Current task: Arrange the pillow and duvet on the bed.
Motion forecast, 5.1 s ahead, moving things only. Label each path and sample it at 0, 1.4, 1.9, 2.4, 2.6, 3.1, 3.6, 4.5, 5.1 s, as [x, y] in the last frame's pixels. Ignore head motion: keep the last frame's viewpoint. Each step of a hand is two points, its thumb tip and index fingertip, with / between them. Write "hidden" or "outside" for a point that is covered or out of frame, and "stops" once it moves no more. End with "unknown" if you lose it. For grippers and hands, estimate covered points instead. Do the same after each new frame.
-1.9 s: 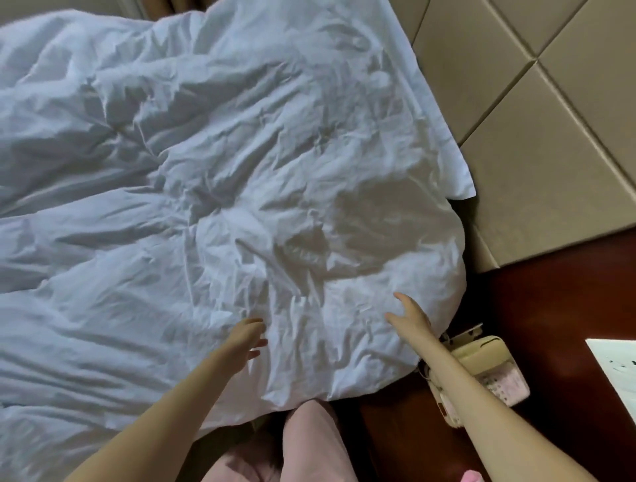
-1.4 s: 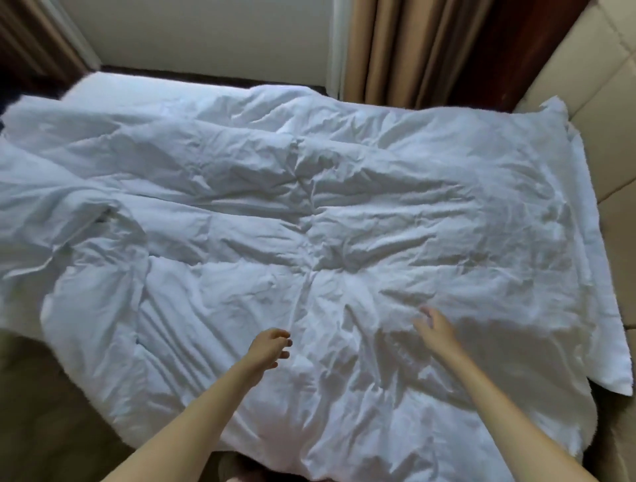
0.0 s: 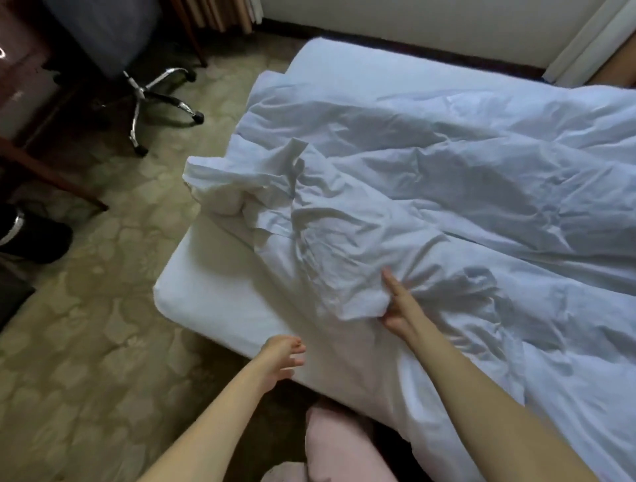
white duvet: [457, 234] hidden [346, 242] [361, 216] [361, 216] [381, 190] [371, 174] [429, 302] [429, 302]

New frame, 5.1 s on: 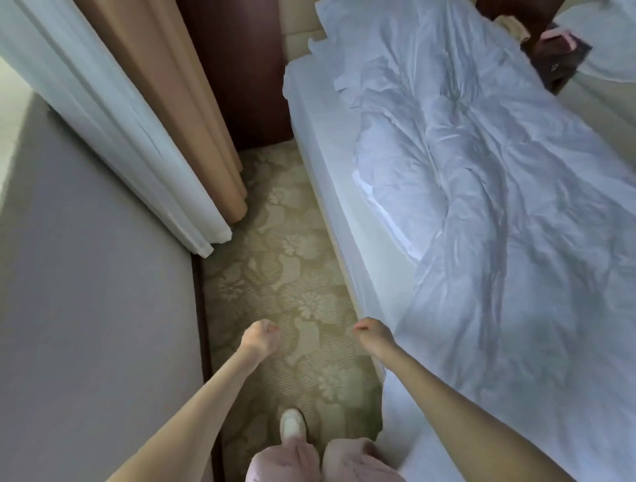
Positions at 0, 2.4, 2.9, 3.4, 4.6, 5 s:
white duvet: [497, 219] hidden hidden [361, 50] [399, 114] [399, 103]

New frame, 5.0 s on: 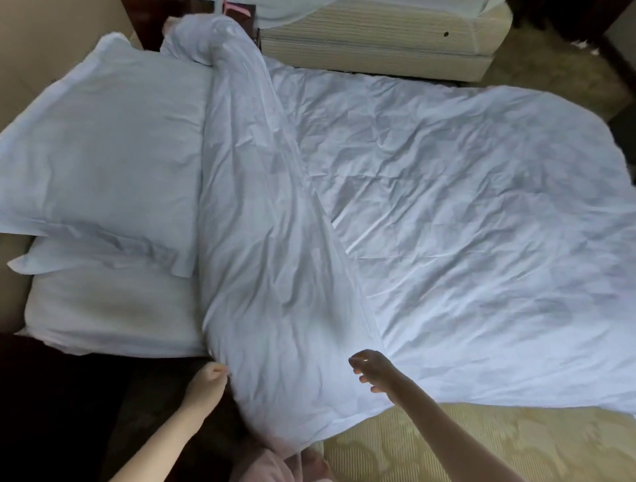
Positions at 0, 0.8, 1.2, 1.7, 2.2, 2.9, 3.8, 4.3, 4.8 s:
white duvet: [407, 238] [346, 227] [404, 242] [366, 248] [304, 234] [326, 261] [341, 234] [346, 209] [314, 161]
left hand: [224, 375]/[231, 371] [229, 305]/[218, 299] [282, 316]/[258, 324] [267, 312]/[280, 316] [172, 291]/[177, 296] [183, 389]/[185, 391] [204, 285]/[206, 295] unknown
right hand: [351, 361]/[349, 365] [348, 263]/[344, 270] [442, 324]/[444, 326] [382, 300]/[383, 327] [312, 284]/[317, 303] [344, 355]/[359, 360] [361, 256]/[368, 267] [367, 185]/[364, 193] [337, 161]/[342, 167]

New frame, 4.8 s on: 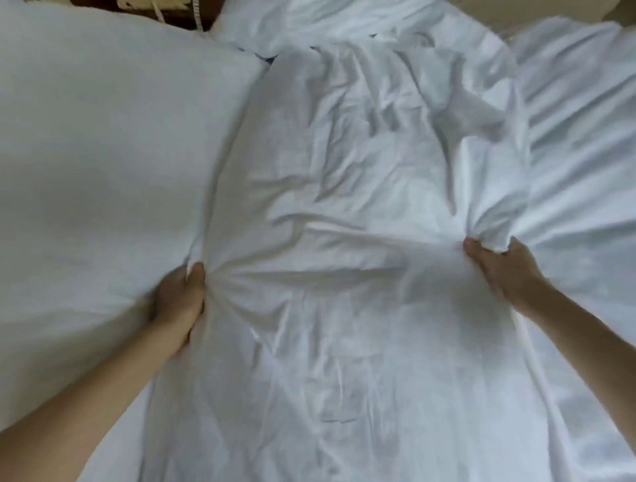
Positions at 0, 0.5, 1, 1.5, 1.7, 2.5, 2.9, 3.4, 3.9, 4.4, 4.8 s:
white duvet: [417, 248] [421, 271] [437, 314] [497, 424] [476, 270] stops
left hand: [193, 261]/[198, 269] [226, 208]/[222, 217] [205, 458]/[202, 466] outside outside outside outside outside outside outside outside
right hand: [462, 237]/[467, 244] [549, 191]/[534, 197] unknown

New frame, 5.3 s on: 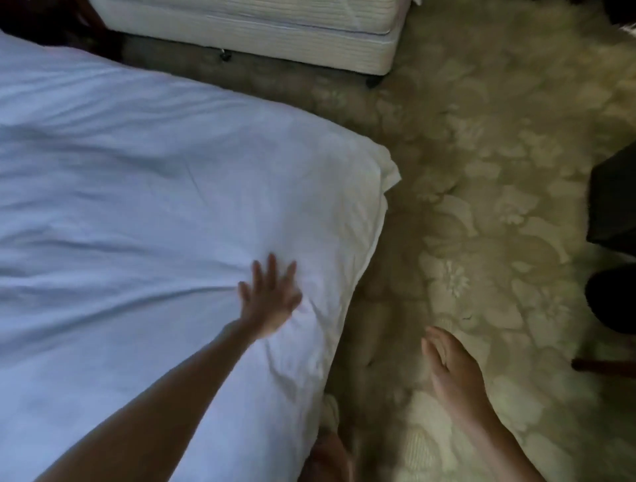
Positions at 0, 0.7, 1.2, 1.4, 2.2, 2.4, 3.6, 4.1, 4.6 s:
white duvet: [149, 238] [149, 238] [149, 238] [149, 238] [149, 238] [149, 238] outside outside [23, 216]
left hand: [298, 291]/[291, 263] [401, 132]/[398, 127] [296, 62]/[295, 59] [217, 73]/[197, 94] [69, 90]/[42, 99] [44, 141]/[25, 157] outside outside outside/[18, 13]
right hand: [425, 337]/[425, 323] [444, 134]/[439, 139] [340, 51]/[337, 59] [296, 43]/[294, 52] [144, 25]/[143, 35] [77, 38]/[75, 49] outside outside outside

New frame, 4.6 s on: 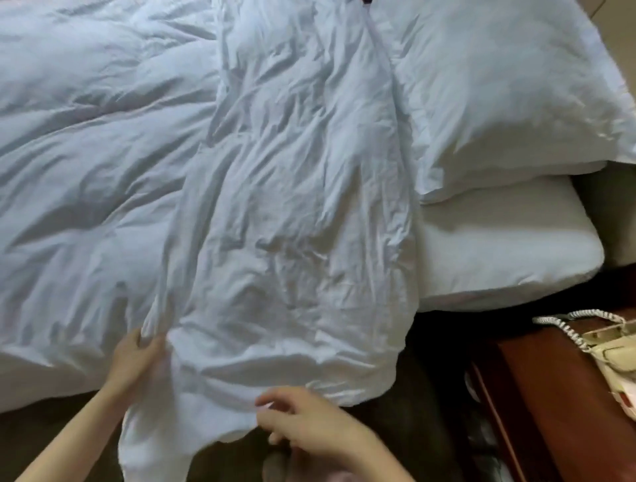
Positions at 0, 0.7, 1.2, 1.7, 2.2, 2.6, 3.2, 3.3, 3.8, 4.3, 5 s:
white duvet: [189, 189] [206, 221] [211, 214] [206, 198] [200, 200] stops
left hand: [182, 329]/[173, 327] [225, 333]/[222, 333] [230, 331]/[208, 331] [232, 310]/[231, 317] [252, 265]/[239, 233] [245, 243]/[231, 221] [90, 251]/[87, 230] [28, 271]/[23, 248] outside outside [193, 305]/[183, 277]
right hand: [249, 411]/[247, 406] [397, 339]/[395, 331] [460, 305]/[461, 302] [446, 292]/[448, 296] [402, 252]/[418, 230] [371, 217]/[381, 194] [185, 200]/[214, 190] [86, 243]/[118, 230] [41, 200]/[70, 186] [72, 264]/[86, 242] [230, 329]/[242, 299]

